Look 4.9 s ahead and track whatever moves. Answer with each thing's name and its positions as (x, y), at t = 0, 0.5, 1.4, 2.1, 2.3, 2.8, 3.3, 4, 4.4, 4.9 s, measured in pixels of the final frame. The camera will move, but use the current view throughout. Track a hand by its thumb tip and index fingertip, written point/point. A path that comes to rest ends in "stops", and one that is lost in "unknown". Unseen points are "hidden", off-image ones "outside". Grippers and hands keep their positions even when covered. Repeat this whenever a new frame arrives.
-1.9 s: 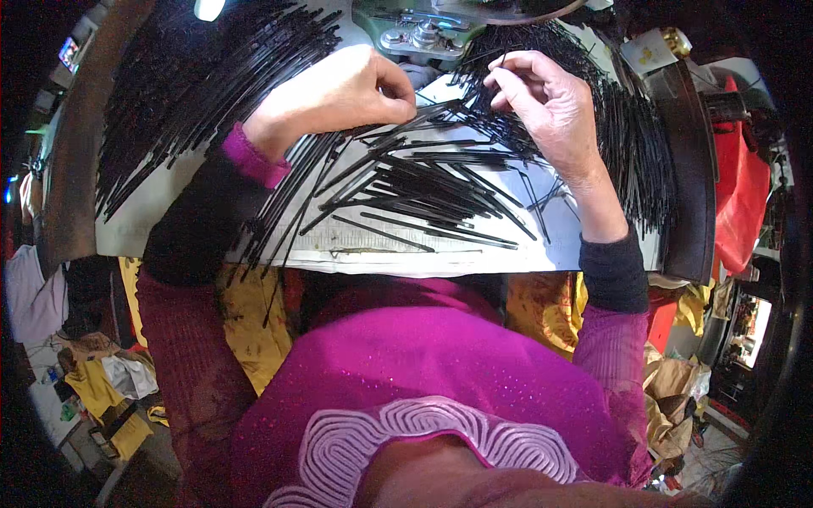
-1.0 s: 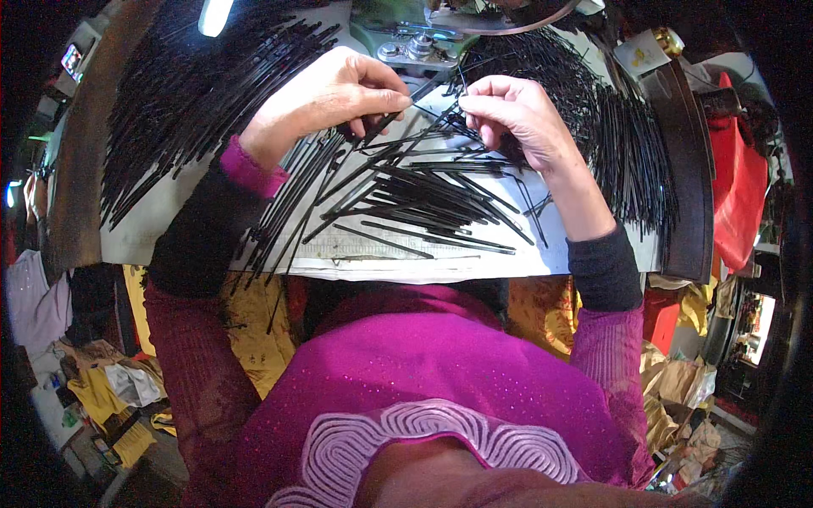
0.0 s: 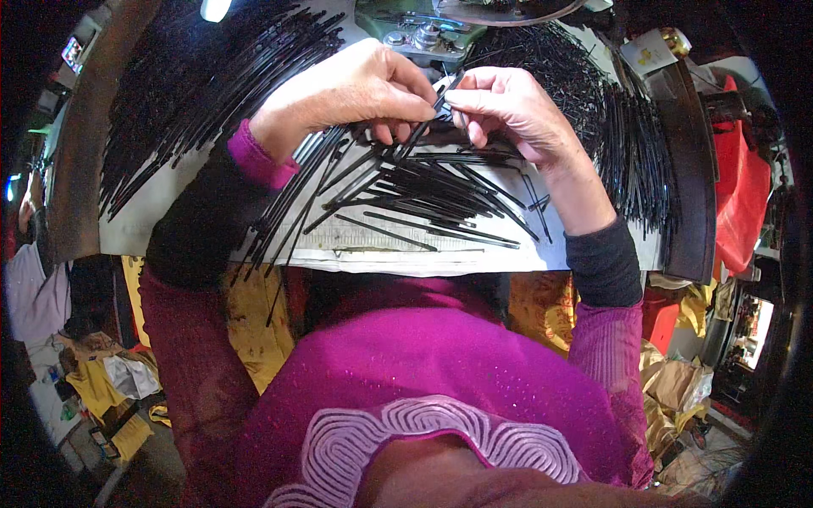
short black umbrella rib: (424, 121) (428, 107) (415, 94) (394, 84) (390, 83) (394, 56) (390, 56) hidden hidden (386, 53)
thin black wire link: (460, 119) (457, 114) (457, 84) (444, 70) (446, 68) (449, 51) (446, 51) hidden hidden (446, 49)
left hand: (433, 110)/(428, 111) (410, 113)/(420, 98) (420, 69)/(423, 77) (415, 63)/(426, 53) (418, 60)/(428, 54) (416, 39)/(420, 52) (412, 35)/(418, 48) (390, 35)/(397, 48) (393, 32)/(398, 48) (412, 33)/(417, 49)
right hand: (451, 97)/(454, 111) (449, 96)/(454, 110) (462, 89)/(458, 90) (446, 78)/(439, 79) (447, 77)/(440, 78) (452, 55)/(442, 56) (448, 55)/(440, 58) (435, 51)/(423, 57) (433, 51)/(423, 58) (452, 53)/(439, 60)

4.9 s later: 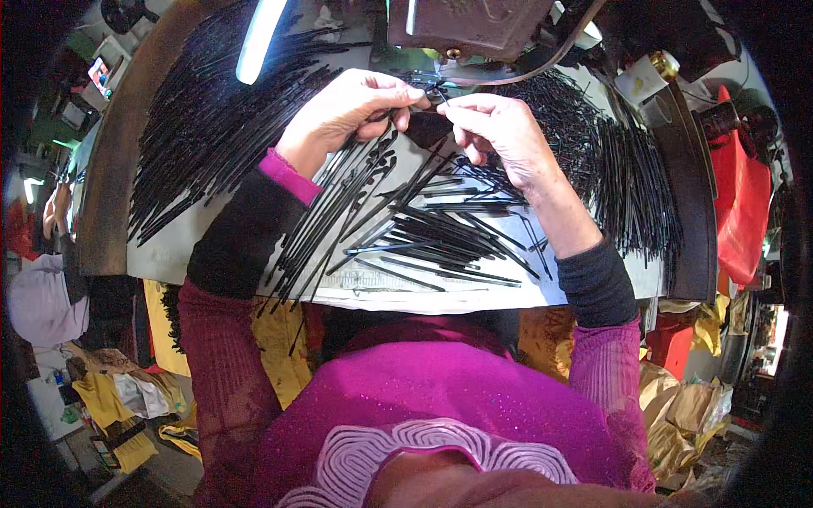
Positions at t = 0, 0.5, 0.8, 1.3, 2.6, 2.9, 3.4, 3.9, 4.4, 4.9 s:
short black umbrella rib: (396, 110) (461, 111) (446, 124) (498, 126) (484, 181) (486, 178) (489, 180) (488, 179) (491, 186) (481, 171)
thin black wire link: (448, 105) hidden hidden hidden (448, 120) (450, 117) (450, 117) (448, 117) (441, 121) hidden
long black umbrella rib: hidden hidden hidden (338, 117) (355, 159) (356, 157) (358, 155) (355, 154) (369, 171) (415, 129)
left hand: (417, 92)/(423, 106) (454, 120)/(452, 144) (359, 108)/(352, 112) (336, 125)/(329, 120) (424, 110)/(412, 109) (428, 105)/(413, 102) (427, 106)/(408, 98) (422, 104)/(417, 118) (435, 134)/(425, 147) (431, 139)/(417, 154)
right hand: (454, 109)/(443, 116) (499, 95)/(490, 91) (505, 92)/(488, 88) (503, 92)/(490, 91) (448, 142)/(433, 128) (449, 134)/(435, 125) (448, 137)/(436, 124) (450, 135)/(435, 127) (440, 153)/(431, 157) (473, 110)/(450, 115)

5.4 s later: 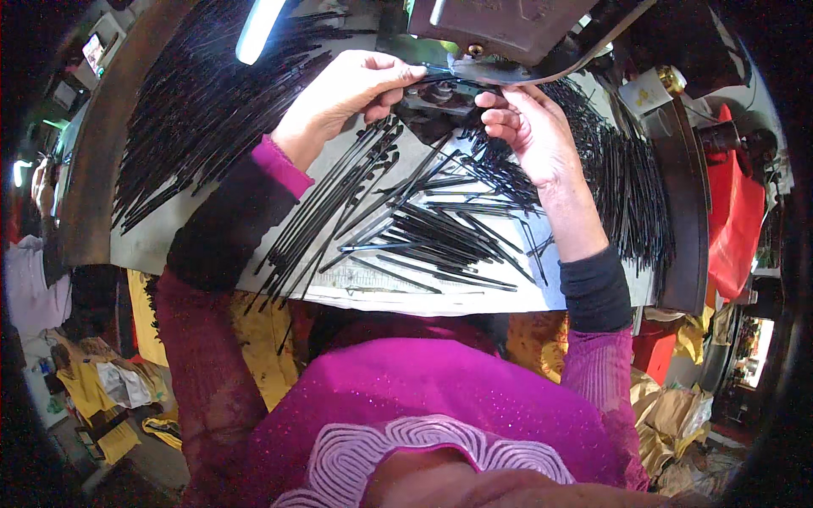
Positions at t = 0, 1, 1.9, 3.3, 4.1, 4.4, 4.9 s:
short black umbrella rib: hidden hidden hidden (454, 192) (467, 191) (475, 182) (476, 172)
long black umbrella rib: (445, 80) (453, 79) (436, 142) (457, 194) (471, 191) (479, 182) (480, 172)
left hand: (424, 69)/(403, 91) (425, 73)/(414, 92) (438, 133)/(425, 143) (423, 93)/(426, 93) (427, 95)/(430, 90) (435, 85)/(434, 79) (439, 78)/(440, 74)
right hand: (511, 86)/(495, 85) (508, 86)/(496, 85) (454, 151)/(449, 137) (448, 179)/(432, 152) (460, 145)/(441, 138) (469, 130)/(449, 127) (470, 125)/(452, 121)

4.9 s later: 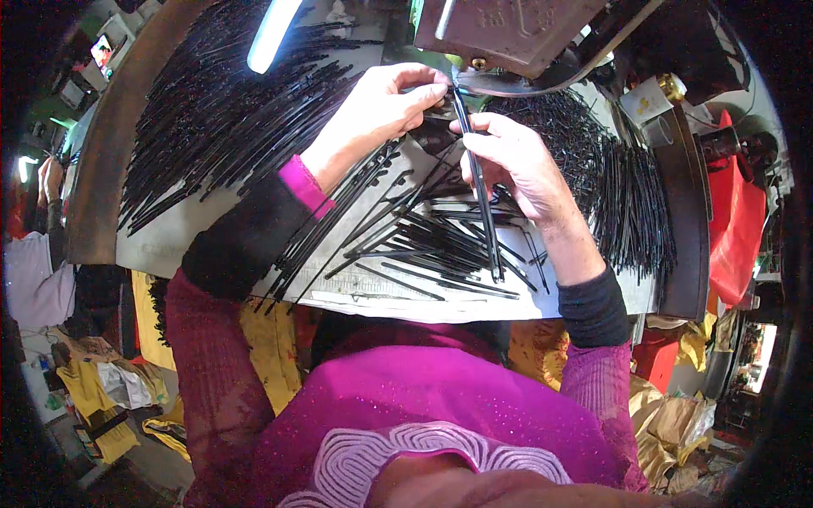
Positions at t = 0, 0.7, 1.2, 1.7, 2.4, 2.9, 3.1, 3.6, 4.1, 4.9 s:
short black umbrella rib: (479, 182) (470, 185) (462, 190) (461, 188) (470, 186) (464, 187) (460, 184) (453, 182) (453, 182) (500, 189)
long black umbrella rib: (483, 182) (476, 185) (485, 191) (486, 188) (494, 186) (492, 187) (489, 184) (483, 182) (482, 183) (507, 192)
thin black umbrella rib with joint: hidden (357, 180) (402, 198) (403, 196) (396, 195) (410, 198) (410, 202) (409, 198) (404, 199) (497, 192)
left hand: (444, 89)/(444, 85) (448, 90)/(440, 108) (450, 105)/(442, 127) (452, 99)/(444, 125) (447, 100)/(447, 120) (457, 105)/(448, 129) (453, 104)/(446, 130) (457, 99)/(443, 129) (454, 99)/(441, 129) (461, 114)/(450, 127)
right hand: (474, 136)/(457, 132) (464, 135)/(458, 140) (462, 127)/(454, 128) (463, 120)/(454, 123) (466, 123)/(458, 124) (464, 125)/(453, 125) (460, 126)/(452, 127) (456, 120)/(452, 131) (462, 118)/(453, 127) (473, 151)/(464, 161)

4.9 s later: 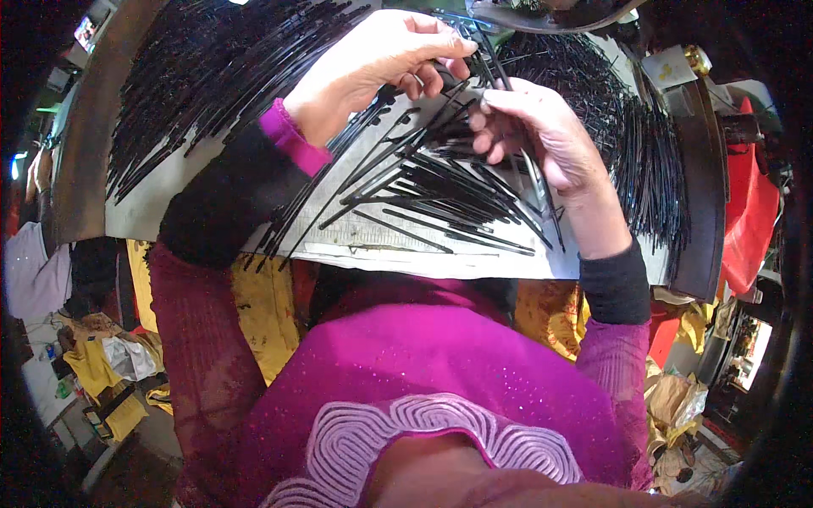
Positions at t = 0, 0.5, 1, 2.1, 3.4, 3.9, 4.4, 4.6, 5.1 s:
long black umbrella rib: (526, 137) (660, 175) hidden hidden hidden hidden hidden hidden hidden
short black umbrella rib: hidden (443, 110) (430, 118) (427, 86) (414, 50) (414, 52) (494, 77) (522, 89) (521, 136)
thin black wire link: hidden hidden (512, 139) (482, 82) (466, 55) (465, 52) hidden hidden hidden
left hand: (475, 48)/(461, 64) (448, 113)/(433, 101) (438, 110)/(439, 95) (452, 73)/(443, 89) (431, 41)/(429, 61) (431, 42)/(431, 62) (479, 87)/(470, 110) (400, 61)/(392, 48) (360, 49)/(350, 43)
right hand: (488, 89)/(477, 101) (666, 131)/(673, 116) (529, 146)/(532, 138) (494, 97)/(489, 93) (480, 62)/(471, 62) (485, 61)/(473, 54) (527, 46)/(512, 42) (546, 45)/(530, 38) (488, 70)/(469, 66)

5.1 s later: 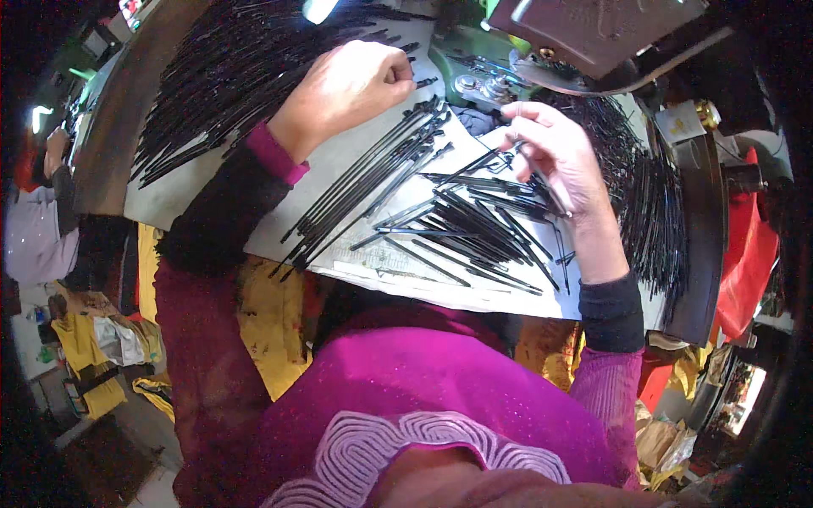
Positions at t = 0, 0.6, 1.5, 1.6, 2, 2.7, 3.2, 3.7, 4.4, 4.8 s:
short black umbrella rib: (544, 184) (528, 184) (531, 182) (532, 181) (530, 182) (529, 180) (529, 181) (528, 181) (522, 185) (532, 165)
long black umbrella rib: (406, 81) (399, 129) (408, 125) (409, 124) (407, 128) (411, 124) (416, 126) (415, 127) (420, 154) (438, 151)
left hand: (407, 84)/(397, 76) (479, 96)/(464, 81) (496, 95)/(474, 80) (493, 96)/(472, 81) (488, 97)/(466, 78) (489, 90)/(475, 88) (494, 90)/(476, 102) (492, 89)/(477, 102) (499, 104)/(485, 114) (495, 131)/(471, 140)
right hand: (522, 122)/(504, 114) (507, 141)/(492, 119) (510, 137)/(499, 114) (511, 138)/(498, 116) (509, 140)/(498, 115) (513, 137)/(498, 114) (512, 138)/(497, 114) (511, 139)/(498, 113) (496, 151)/(485, 153) (522, 131)/(508, 120)

